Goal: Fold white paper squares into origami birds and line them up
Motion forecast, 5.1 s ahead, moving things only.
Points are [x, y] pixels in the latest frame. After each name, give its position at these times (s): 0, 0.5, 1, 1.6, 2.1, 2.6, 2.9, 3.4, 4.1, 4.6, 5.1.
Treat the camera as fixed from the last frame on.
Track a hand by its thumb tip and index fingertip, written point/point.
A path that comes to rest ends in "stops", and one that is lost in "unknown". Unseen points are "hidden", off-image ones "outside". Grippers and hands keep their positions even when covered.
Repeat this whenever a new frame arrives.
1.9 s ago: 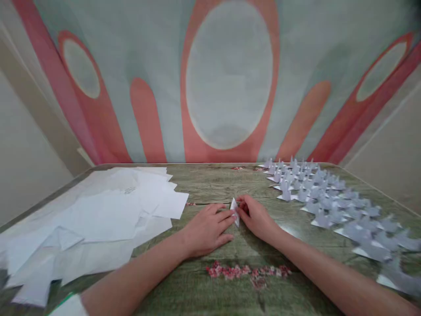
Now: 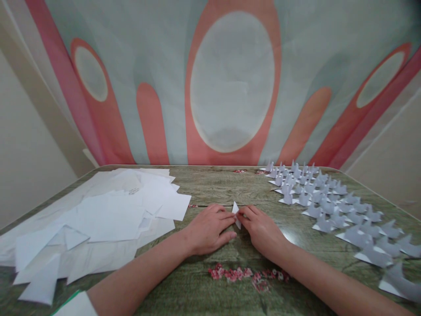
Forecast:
left hand: [237, 236]/[238, 224] [236, 236]/[238, 224] [236, 237]/[240, 224] [236, 236]/[238, 222] [236, 236]/[238, 224] [236, 236]/[239, 223] [235, 236]/[239, 223] [229, 222]/[235, 215] [232, 228]/[237, 214] [234, 227]/[238, 215] [235, 220]/[240, 214]
right hand: [245, 223]/[236, 219] [242, 221]/[235, 216] [242, 213]/[235, 207] [249, 223]/[236, 214] [255, 235]/[238, 226] [258, 241]/[239, 233] [263, 224]/[244, 219] [244, 224]/[239, 223] stops

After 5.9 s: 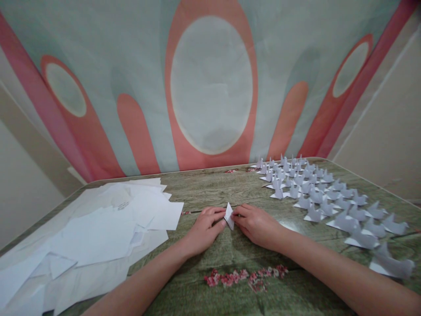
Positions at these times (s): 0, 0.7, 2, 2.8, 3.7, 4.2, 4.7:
left hand: [225, 223]/[233, 215] [222, 223]/[231, 206] [230, 233]/[237, 215] [230, 232]/[238, 219] [233, 233]/[239, 220] [234, 233]/[238, 222] [236, 240]/[238, 225]
right hand: [239, 223]/[232, 223] [239, 223]/[232, 223] [255, 232]/[230, 223] [255, 231]/[234, 225] [256, 225]/[233, 215] [249, 225]/[234, 220] [243, 219]/[234, 220]

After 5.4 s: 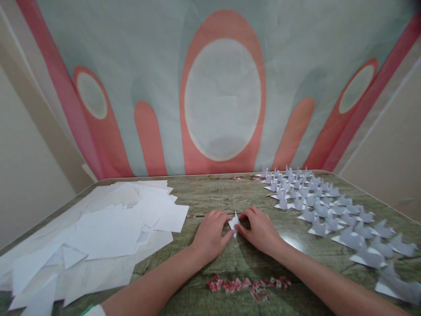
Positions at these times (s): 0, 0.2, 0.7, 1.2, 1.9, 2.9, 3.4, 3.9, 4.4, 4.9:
folded white origami paper: [234, 224] [234, 223] [239, 216] [239, 217] [241, 221] [241, 224] [242, 222] [243, 223] [243, 218] [240, 222]
left hand: [234, 232]/[233, 225] [236, 230]/[231, 222] [239, 219]/[233, 218] [236, 218]/[236, 211] [237, 218]/[235, 221] [238, 221]/[234, 216] [242, 223]/[238, 220] [241, 221]/[237, 223] [236, 211]/[240, 217] [240, 219]/[237, 221]
right hand: [239, 226]/[241, 221] [239, 226]/[241, 220] [241, 216]/[238, 219] [244, 219]/[237, 218] [245, 220]/[240, 222] [243, 222]/[240, 226] [244, 219]/[242, 225] [244, 219]/[242, 225] [246, 216]/[243, 221] [242, 220]/[240, 224]

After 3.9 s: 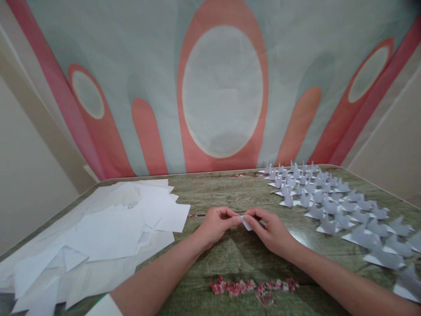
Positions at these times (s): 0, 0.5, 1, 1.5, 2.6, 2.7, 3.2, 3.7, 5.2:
left hand: [244, 221]/[240, 222] [239, 210]/[243, 215] [243, 218]/[240, 219] [242, 218]/[240, 223] [245, 220]/[244, 227] [242, 216]/[243, 226] [243, 217]/[243, 213] [240, 213]/[241, 212] [246, 225]/[246, 212]
right hand: [247, 218]/[246, 225] [249, 214]/[246, 220] [246, 219]/[243, 223] [244, 222]/[245, 228] [247, 216]/[246, 223] [248, 214]/[246, 222] [248, 211]/[247, 218] stops

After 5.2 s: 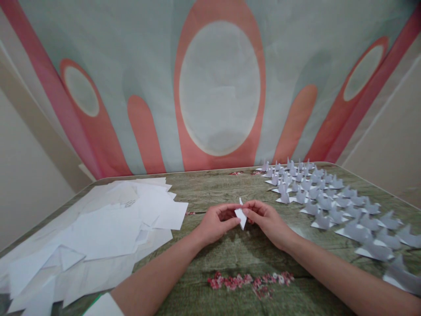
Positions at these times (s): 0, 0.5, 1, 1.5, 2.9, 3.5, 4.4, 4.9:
folded white origami paper: [241, 215] [240, 214] [240, 214] [240, 214] [239, 217] [238, 222] [236, 226] [236, 226]
left hand: [243, 222]/[243, 209] [245, 228]/[244, 208] [245, 226]/[243, 207] [245, 227]/[243, 207] [239, 213]/[237, 216] [240, 215]/[237, 217] [236, 222]/[236, 221] [235, 223]/[235, 223]
right hand: [245, 210]/[243, 212] [246, 208]/[240, 208] [245, 209]/[239, 208] [245, 210]/[239, 207] [242, 212]/[243, 212] [240, 217]/[242, 213] [240, 222]/[237, 227] [242, 224]/[236, 225]

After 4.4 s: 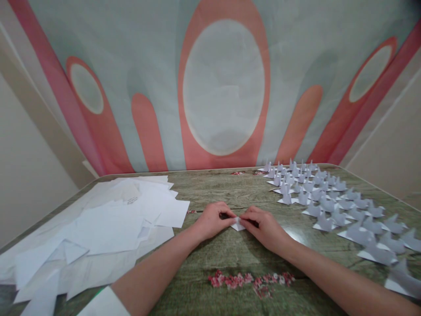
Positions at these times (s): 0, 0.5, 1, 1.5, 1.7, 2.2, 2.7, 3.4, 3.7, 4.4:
left hand: [237, 221]/[238, 220] [236, 222]/[237, 222] [234, 226]/[238, 227] [233, 236]/[238, 228] [234, 242]/[239, 230] [225, 243]/[240, 232] [231, 231]/[229, 220] [235, 223]/[231, 228] [236, 225]/[230, 230] [232, 228]/[229, 231]
right hand: [242, 222]/[238, 226] [244, 224]/[238, 224] [246, 225]/[239, 228] [246, 233]/[244, 233] [247, 238]/[245, 237] [243, 225]/[236, 216] [242, 231]/[242, 227] [236, 226]/[237, 230] [235, 227]/[238, 232] [238, 228]/[235, 225]

